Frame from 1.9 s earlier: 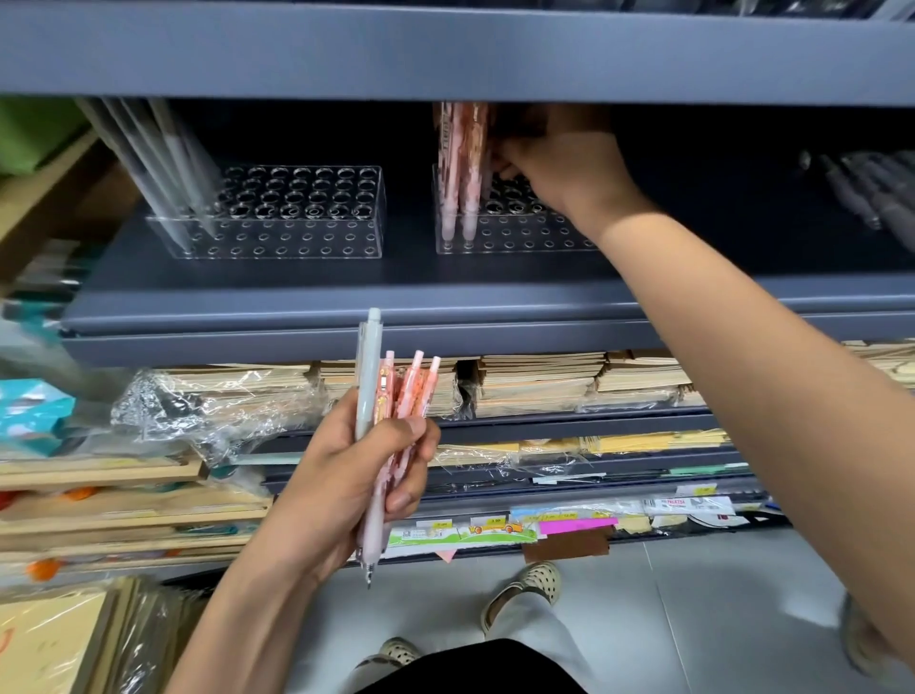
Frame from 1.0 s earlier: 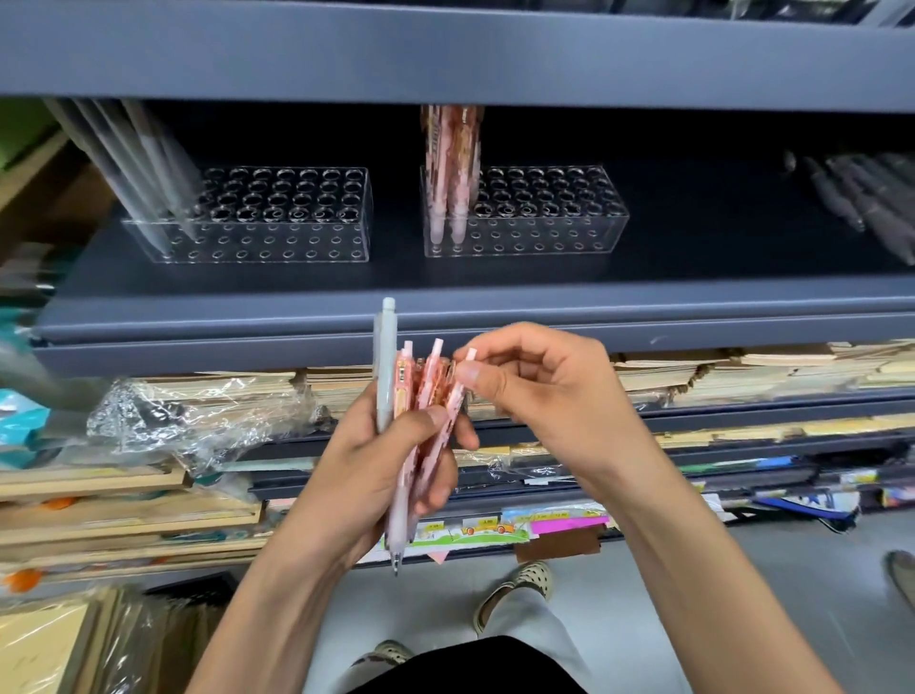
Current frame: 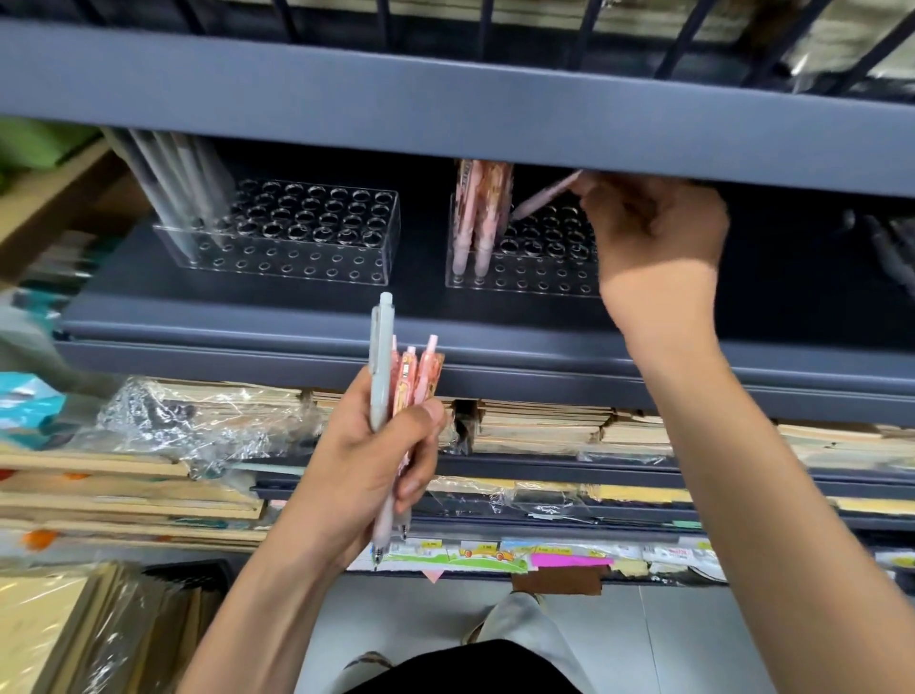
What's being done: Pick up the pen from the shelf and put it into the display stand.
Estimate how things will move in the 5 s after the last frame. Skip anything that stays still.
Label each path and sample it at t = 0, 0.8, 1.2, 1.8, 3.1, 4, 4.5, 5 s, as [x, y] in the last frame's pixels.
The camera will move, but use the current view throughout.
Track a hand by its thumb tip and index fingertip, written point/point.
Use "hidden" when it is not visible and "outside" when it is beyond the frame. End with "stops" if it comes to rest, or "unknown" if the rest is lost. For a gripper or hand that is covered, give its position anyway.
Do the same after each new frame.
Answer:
light gray pen: [380, 375] [333, 399] [365, 408] [351, 379] [314, 406] [355, 406] [315, 410] [296, 417]
pink patterned pen: [550, 193] [510, 199] [510, 199] [510, 199] hidden hidden hidden hidden
pink patterned pen: [423, 381] [404, 411] [435, 434] [578, 208] [511, 204] [511, 204] hidden hidden
pink patterned pen: [405, 386] [383, 410] [414, 426] [395, 428] [382, 454] [586, 201] [551, 209] [518, 216]
pink patterned pen: hidden hidden hidden hidden hidden [386, 456] [361, 459] [340, 470]
pink patterned pen: hidden hidden hidden hidden hidden hidden [335, 425] [318, 434]
left hand: [439, 406]/[416, 411] [415, 427]/[421, 456] [437, 434]/[455, 464] [392, 388]/[404, 427] [385, 458]/[395, 438] [397, 417]/[410, 428] [367, 408]/[394, 429] [348, 423]/[353, 442]
right hand: [592, 192]/[577, 194] [531, 219]/[519, 219] [462, 400]/[459, 383] [665, 183]/[681, 163] [562, 196]/[543, 185] [671, 187]/[692, 167] unknown

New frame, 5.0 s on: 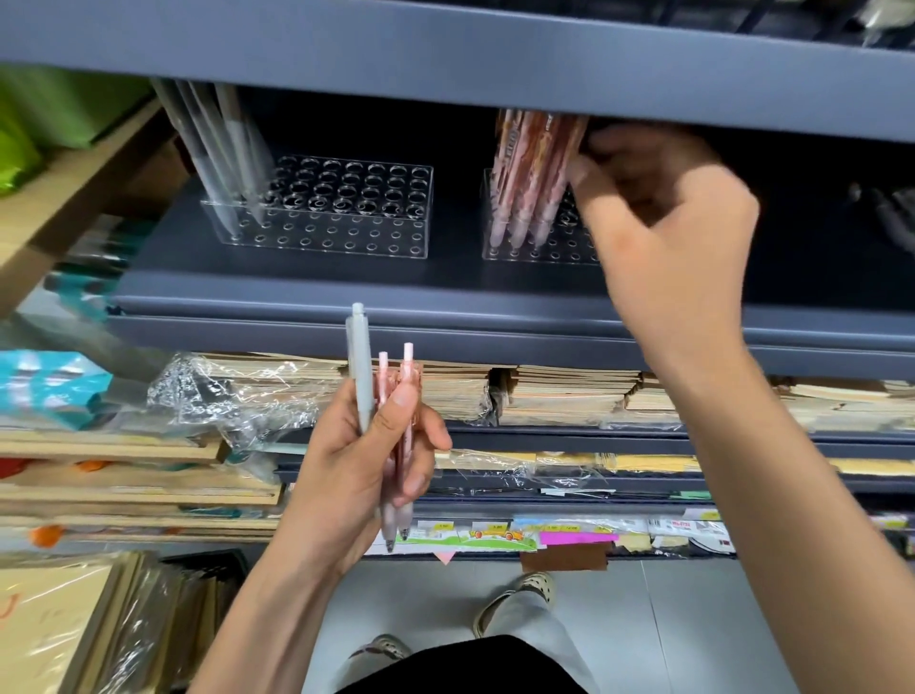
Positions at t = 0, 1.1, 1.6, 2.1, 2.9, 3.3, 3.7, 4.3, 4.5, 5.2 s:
light gray pen: [362, 378] [455, 345] [426, 346] [415, 389] [467, 382] [452, 391] [431, 400] [391, 407] [370, 395] [260, 132]
pink patterned pen: [406, 426] [632, 153] hidden hidden hidden hidden hidden hidden hidden hidden
pink patterned pen: [383, 393] [465, 341] [440, 360] [431, 411] [582, 301] [636, 159] [582, 159] [582, 156] hidden hidden
left hand: [415, 381]/[412, 402] [477, 347]/[504, 338] [453, 358]/[470, 365] [436, 400]/[437, 420] [483, 400]/[495, 403] [445, 398]/[464, 424] [425, 407]/[446, 431] [376, 429]/[382, 431] [363, 427]/[367, 415] [232, 236]/[179, 189]
right hand: [580, 172]/[577, 174] [717, 146]/[741, 125] unknown

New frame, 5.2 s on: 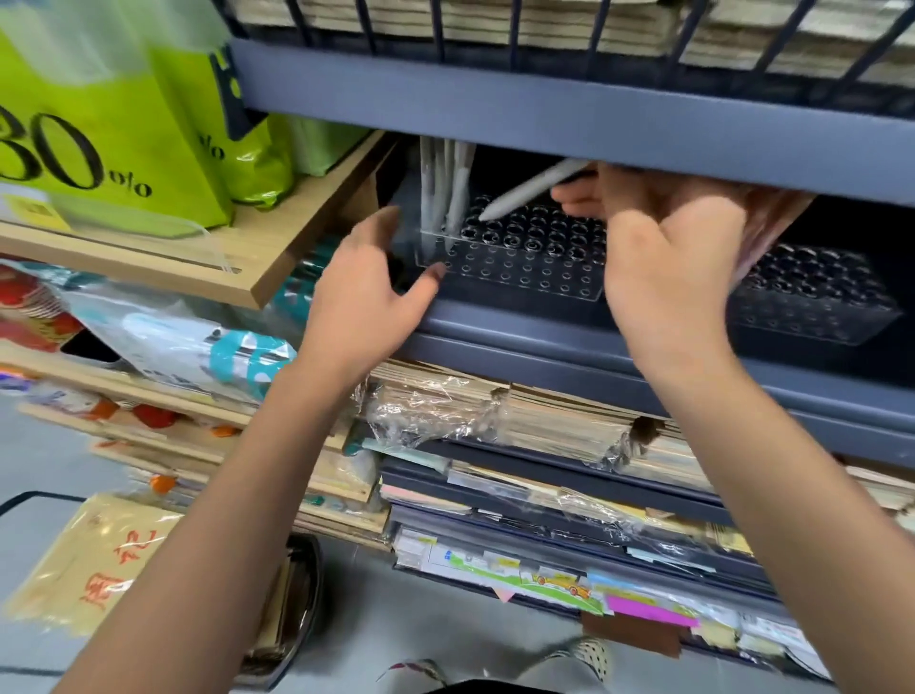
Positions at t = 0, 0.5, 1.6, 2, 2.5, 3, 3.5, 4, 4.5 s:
light gray pen: [535, 187] [450, 190] [464, 184] [458, 188] [461, 188] [461, 188] hidden hidden hidden
left hand: [437, 261]/[398, 217] [430, 256]/[420, 212] [411, 266]/[419, 216] [410, 264]/[420, 216] [411, 265]/[420, 221] [435, 338]/[451, 312] outside outside outside
right hand: [610, 172]/[588, 169] [463, 127]/[474, 148] [493, 129]/[509, 146] [462, 126]/[474, 149] [466, 157]/[466, 168] [718, 305]/[701, 304] outside outside outside

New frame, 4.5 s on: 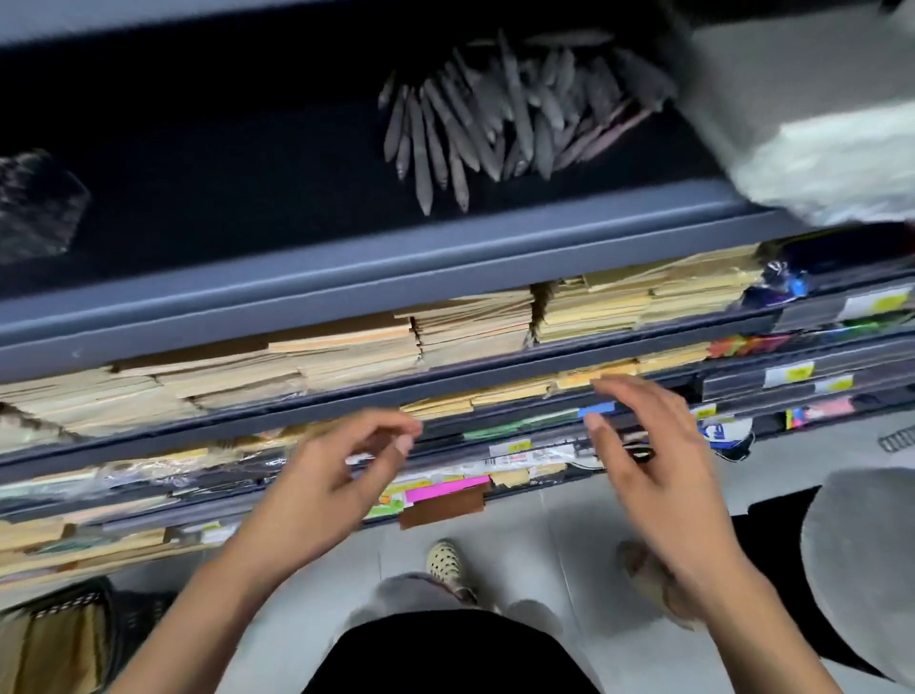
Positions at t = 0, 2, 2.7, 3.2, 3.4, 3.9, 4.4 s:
bunch of gray and pink pens: [429, 140] [429, 140] [430, 155] [430, 152] [431, 154] [406, 133] [361, 147]
left hand: [408, 436]/[423, 431] [375, 84]/[344, 56] [488, 134]/[437, 152] [481, 142]/[434, 160] [484, 152]/[446, 180] [427, 146]/[405, 161] [400, 155]/[397, 166]
right hand: [588, 417]/[588, 385] [459, 193]/[486, 128] [521, 183]/[519, 62] [517, 149]/[516, 134] [505, 138]/[514, 139] [516, 141]/[517, 139] [503, 133]/[508, 115]

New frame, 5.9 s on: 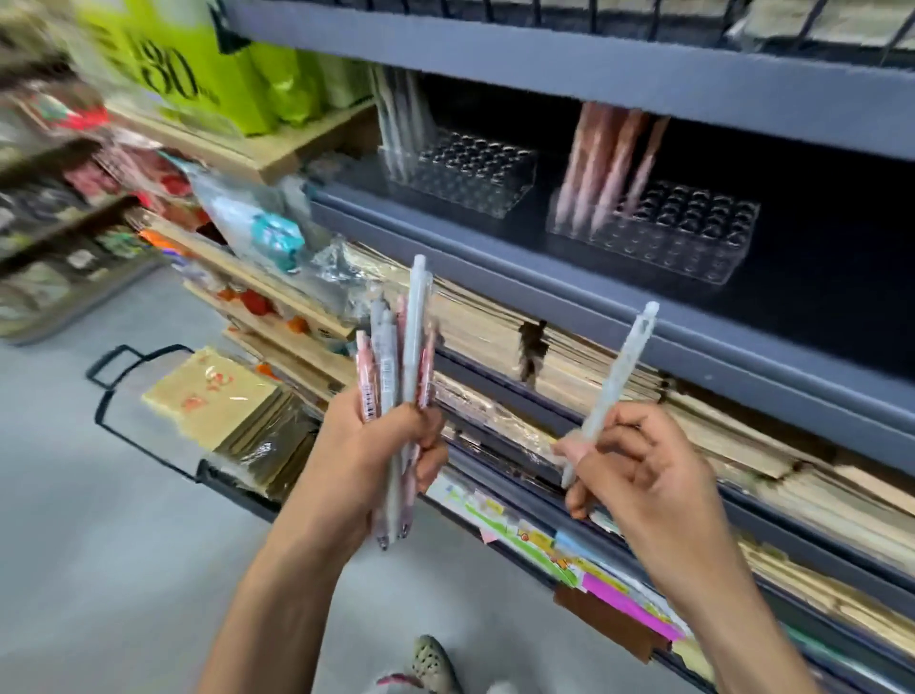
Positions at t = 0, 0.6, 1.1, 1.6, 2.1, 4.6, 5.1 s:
bunch of gray and pink pens: [393, 401] [236, 268] [259, 215] [242, 235] [228, 232] [282, 235] [285, 222]
light gray pen: [612, 391] [455, 215] [446, 121] [439, 97] [445, 123] hidden hidden
light gray pen: [413, 351] [284, 256] [321, 221] [321, 241] [311, 238] [431, 122] [431, 122]
left hand: [438, 428]/[425, 407] [288, 291]/[272, 265] [301, 249]/[288, 231] [271, 266]/[284, 256] [263, 266]/[265, 252] [323, 241]/[336, 241] [336, 234]/[349, 227]
right hand: [563, 449]/[579, 432] [433, 251]/[440, 238] [433, 141]/[434, 123] [439, 96]/[440, 102] [445, 108]/[466, 100] [434, 77]/[459, 101] [362, 206]/[370, 207]

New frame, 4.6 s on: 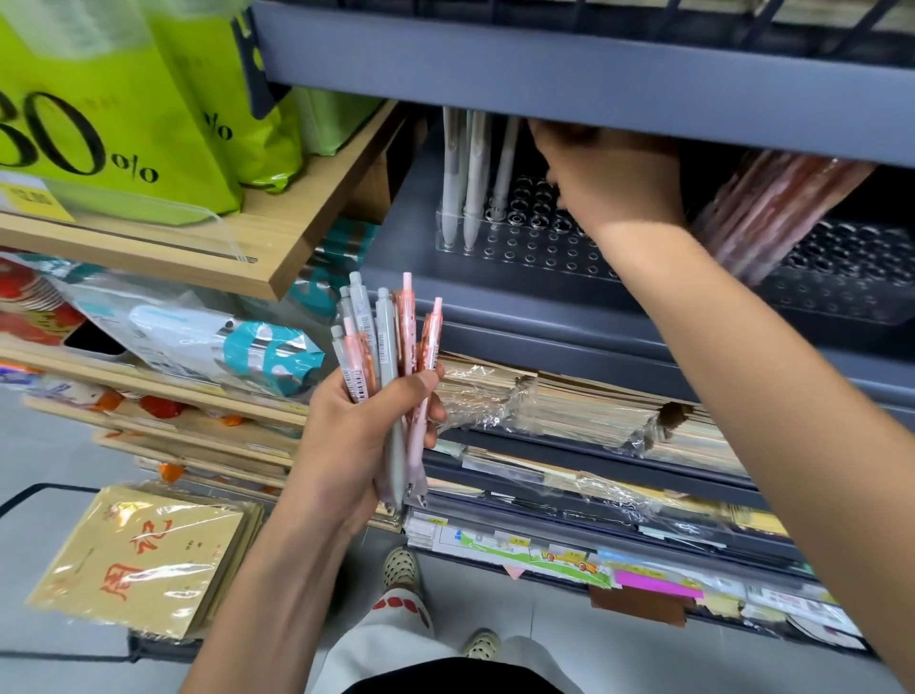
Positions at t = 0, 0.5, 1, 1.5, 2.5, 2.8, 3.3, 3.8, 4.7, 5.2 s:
bunch of gray and pink pens: [383, 393] [425, 389] [441, 384] [542, 383] [602, 396] [600, 396] [628, 410] [604, 398] [592, 406] [596, 412]
pink patterned pen: [425, 393] [483, 397] [560, 330] outside [830, 228] stops
pink patterned pen: [407, 351] [461, 349] [472, 361] [568, 383] [637, 396] [638, 393] [710, 404] outside [839, 241] [828, 237]
left hand: [440, 382]/[429, 365] [486, 378]/[491, 358] [510, 390]/[492, 359] [587, 381]/[572, 359] [636, 392]/[649, 392] [647, 396]/[647, 392] [700, 416]/[675, 384] [662, 395]/[646, 373] [646, 406]/[627, 394] [659, 416]/[632, 406]
right hand: [538, 116]/[542, 140] [498, 321]/[504, 317] [552, 316]/[551, 298] outside [864, 236]/[830, 227] [852, 230]/[843, 193] [729, 369]/[711, 372] outside outside/[885, 204] [909, 186]/[880, 184]

